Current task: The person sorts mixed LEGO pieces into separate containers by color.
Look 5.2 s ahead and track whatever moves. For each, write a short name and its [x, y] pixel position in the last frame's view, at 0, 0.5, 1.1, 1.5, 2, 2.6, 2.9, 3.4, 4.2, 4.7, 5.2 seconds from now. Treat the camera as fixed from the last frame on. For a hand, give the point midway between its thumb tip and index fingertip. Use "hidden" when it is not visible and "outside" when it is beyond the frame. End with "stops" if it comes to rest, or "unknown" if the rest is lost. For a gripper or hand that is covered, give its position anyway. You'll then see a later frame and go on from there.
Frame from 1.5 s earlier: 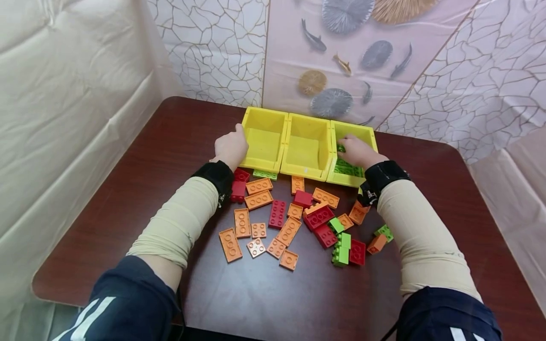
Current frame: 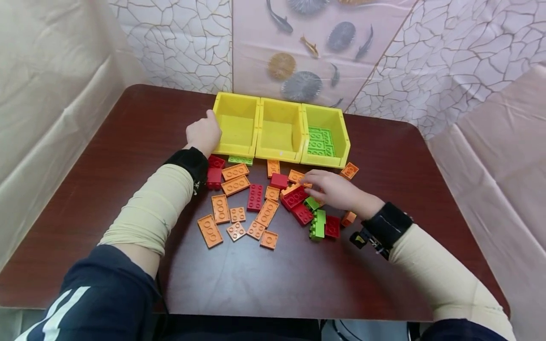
flat green LEGO plate: [241, 160] [241, 160] [259, 173] [258, 173] [299, 141] [319, 123] [317, 126] [316, 132] stops
right hand: [305, 187] [257, 176] [267, 180] [267, 175] [308, 135] [329, 117] [326, 122] [324, 133] [338, 158] [357, 198] [357, 204]

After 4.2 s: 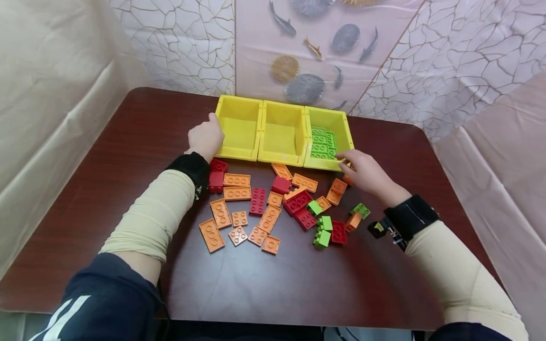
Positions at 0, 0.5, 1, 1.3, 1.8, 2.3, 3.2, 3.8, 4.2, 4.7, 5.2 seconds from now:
small green LEGO brick: [361, 210] [361, 210] [363, 209] [360, 203] [346, 153] [337, 152] stops
small green LEGO brick: [314, 207] [314, 207] [314, 207] [314, 207] [314, 207] [314, 207] [314, 207] [314, 207] [315, 209] [324, 190] [335, 146]
right hand: [341, 162] [360, 202] [360, 209] [358, 198] [347, 156] [345, 156] [347, 161] [326, 205] [319, 212] [327, 189] [346, 146]

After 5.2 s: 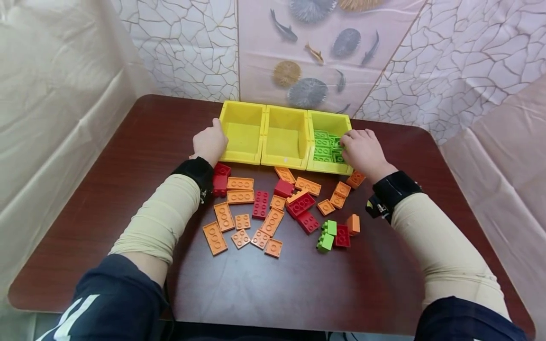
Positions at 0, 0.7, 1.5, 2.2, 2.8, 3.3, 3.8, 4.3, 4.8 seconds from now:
small green LEGO brick: [329, 228] [329, 228] [329, 228] [329, 226] [333, 171] [337, 141] stops
right hand: [349, 149] [348, 152] [342, 186] [334, 227] [336, 169] [340, 140] [341, 145] [336, 155] [327, 229]

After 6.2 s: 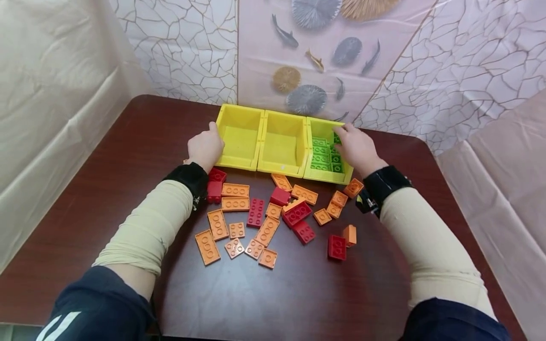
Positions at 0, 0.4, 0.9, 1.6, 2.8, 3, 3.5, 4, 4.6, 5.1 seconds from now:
red LEGO brick: [215, 191] [215, 191] [215, 191] [215, 191] [215, 191] [215, 191] [215, 191] [220, 177] [291, 155] [294, 160]
left hand: [222, 134] [222, 135] [222, 134] [220, 133] [220, 133] [219, 135] [218, 187] [230, 178] [293, 153] [295, 163]
right hand: [338, 139] [337, 136] [336, 139] [341, 147] [351, 150] stops

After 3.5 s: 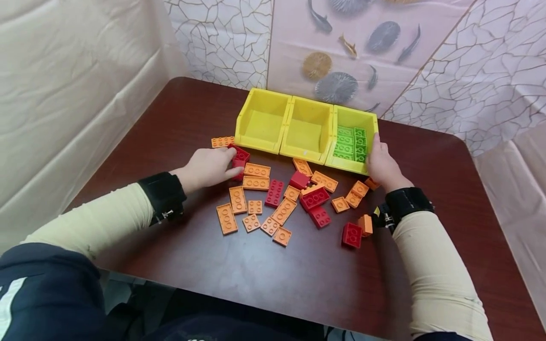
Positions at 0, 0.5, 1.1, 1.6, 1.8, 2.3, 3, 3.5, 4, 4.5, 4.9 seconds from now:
red LEGO brick: [238, 168] [246, 159] [317, 142] [319, 148] stops
long red studded LEGO brick: [274, 193] [274, 193] [274, 193] [274, 193] [274, 193] [274, 193] [274, 193] [280, 192] [315, 126] [308, 131] [303, 135]
left hand: [243, 168] [255, 160] [319, 141] [319, 152] [321, 148] [300, 157] [277, 201] [285, 189] [319, 129] [308, 133] [305, 133]

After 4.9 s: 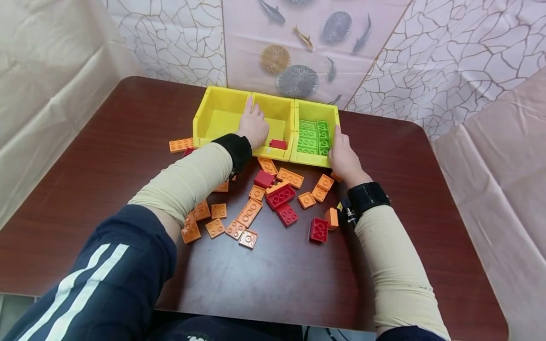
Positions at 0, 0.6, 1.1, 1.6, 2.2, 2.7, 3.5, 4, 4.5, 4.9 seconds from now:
long red hollow LEGO brick: [281, 196] [281, 196] [281, 199] [282, 150] [261, 126] [259, 128] [258, 128] [258, 128] [258, 128] hidden
small red LEGO brick: [264, 179] [264, 179] [264, 179] [264, 179] [264, 179] [264, 179] [264, 179] [267, 179] [272, 163] [280, 127]
left hand: [269, 129] [282, 179] [290, 201] [293, 154] [268, 139] [269, 138] [279, 161] [273, 182] [279, 160] [282, 126]

